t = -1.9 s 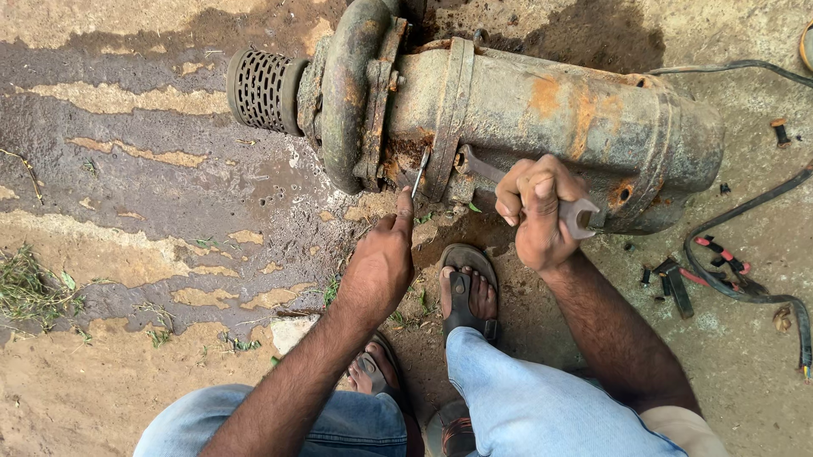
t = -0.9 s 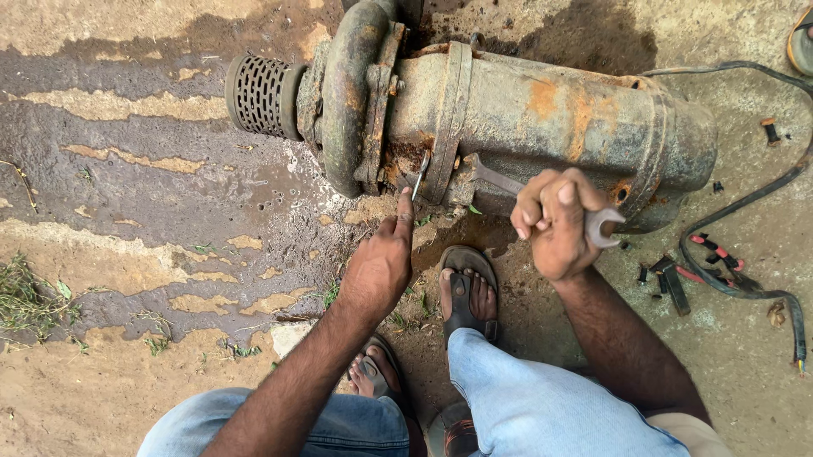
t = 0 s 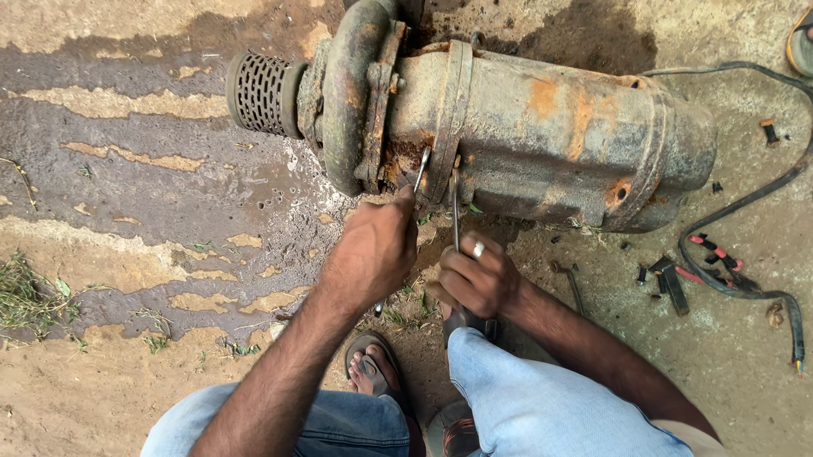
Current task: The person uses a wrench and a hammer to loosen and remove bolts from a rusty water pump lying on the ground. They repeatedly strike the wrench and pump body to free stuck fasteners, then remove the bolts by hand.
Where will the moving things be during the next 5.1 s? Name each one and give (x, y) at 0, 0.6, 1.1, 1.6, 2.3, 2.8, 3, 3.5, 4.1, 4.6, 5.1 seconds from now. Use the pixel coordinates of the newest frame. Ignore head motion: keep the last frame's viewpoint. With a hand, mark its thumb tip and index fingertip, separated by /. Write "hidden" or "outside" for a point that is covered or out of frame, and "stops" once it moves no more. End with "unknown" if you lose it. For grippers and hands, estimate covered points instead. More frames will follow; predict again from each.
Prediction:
dark steel open-ended wrench: (457, 244) (541, 182) (489, 270) (511, 220) (528, 212) (463, 234) (470, 237) (542, 208) (446, 232) (531, 197) (458, 254)
left hand: (406, 214)/(411, 204) (392, 239)/(407, 185) (395, 228)/(410, 190) (390, 234)/(408, 186) (389, 230)/(404, 188) (409, 223)/(408, 191) (408, 227)/(406, 186) (397, 237)/(403, 185) (403, 218)/(408, 184) (397, 233)/(405, 187) (403, 222)/(409, 186)
right hand: (431, 281)/(450, 277) (562, 181)/(542, 205) (481, 293)/(489, 298) (509, 219)/(508, 236) (549, 213)/(530, 222) (439, 264)/(459, 275) (445, 264)/(465, 277) (565, 212)/(556, 239) (426, 274)/(445, 275) (546, 203)/(544, 231) (437, 281)/(458, 289)

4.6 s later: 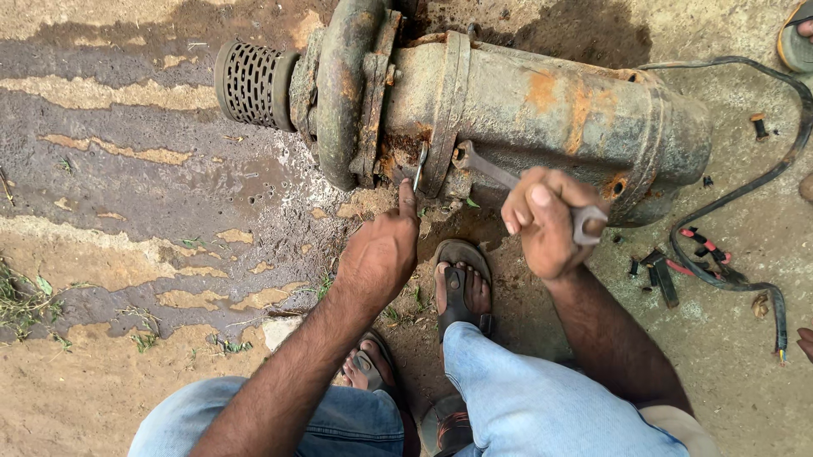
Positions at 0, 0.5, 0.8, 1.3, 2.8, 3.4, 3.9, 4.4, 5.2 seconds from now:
shiny steel open-ended wrench: (401, 225) (405, 227) (402, 226) (402, 227) (406, 226) (409, 229) (410, 228) (414, 227) (419, 226)
dark steel open-ended wrench: (530, 190) (454, 249) (532, 205) (527, 195) (414, 275) (402, 269) stops
left hand: (392, 227)/(399, 181) (398, 216)/(404, 179) (392, 226)/(401, 180) (395, 226)/(403, 179) (415, 212)/(406, 189) (418, 211)/(404, 148) (418, 215)/(400, 148) (419, 214)/(402, 155) (422, 215)/(410, 166)
right hand: (543, 196)/(540, 224) (433, 276)/(454, 283) (531, 212)/(536, 237) (522, 204)/(528, 227) (417, 306)/(420, 300) (462, 169)/(467, 149) stops

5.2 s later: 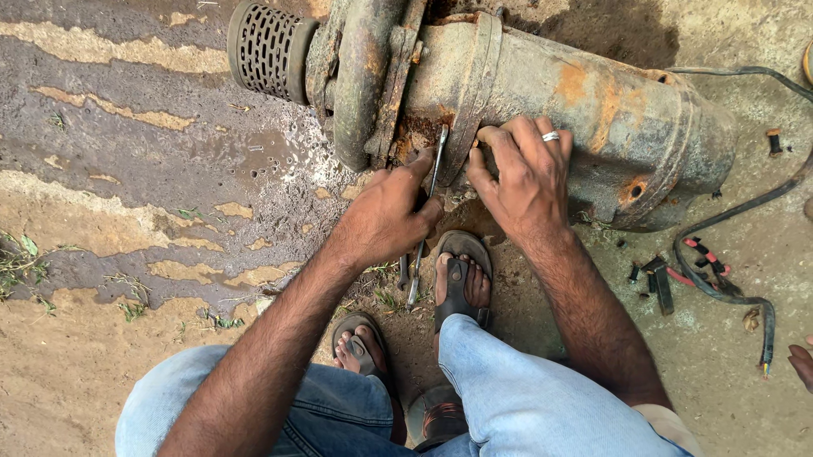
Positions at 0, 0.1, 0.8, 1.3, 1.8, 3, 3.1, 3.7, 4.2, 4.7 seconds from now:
shiny steel open-ended wrench: (428, 213) (428, 213) (431, 213) (422, 215) (410, 188) (405, 153) (406, 153) (408, 165) (417, 160) (415, 161)
left hand: (433, 202)/(424, 152) (434, 202)/(426, 150) (444, 197)/(421, 123) (442, 180)/(424, 123) (421, 164)/(407, 133) (429, 128)/(424, 130) (429, 127)/(423, 131) (438, 139)/(425, 121) (438, 134)/(430, 130) (437, 134)/(426, 124)

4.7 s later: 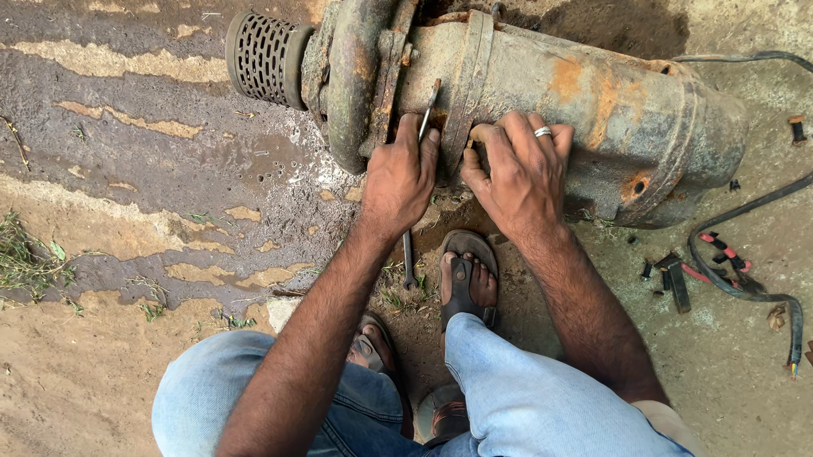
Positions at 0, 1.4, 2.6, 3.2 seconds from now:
shiny steel open-ended wrench: (413, 161) (413, 162) (388, 219) (350, 199)
left hand: (434, 133)/(423, 124) (422, 147)/(417, 118) (418, 199)/(414, 205) (384, 167)/(382, 177)
right hand: (471, 154)/(481, 134) (470, 155)/(479, 135) (539, 268)/(545, 259) (395, 269)/(413, 262)

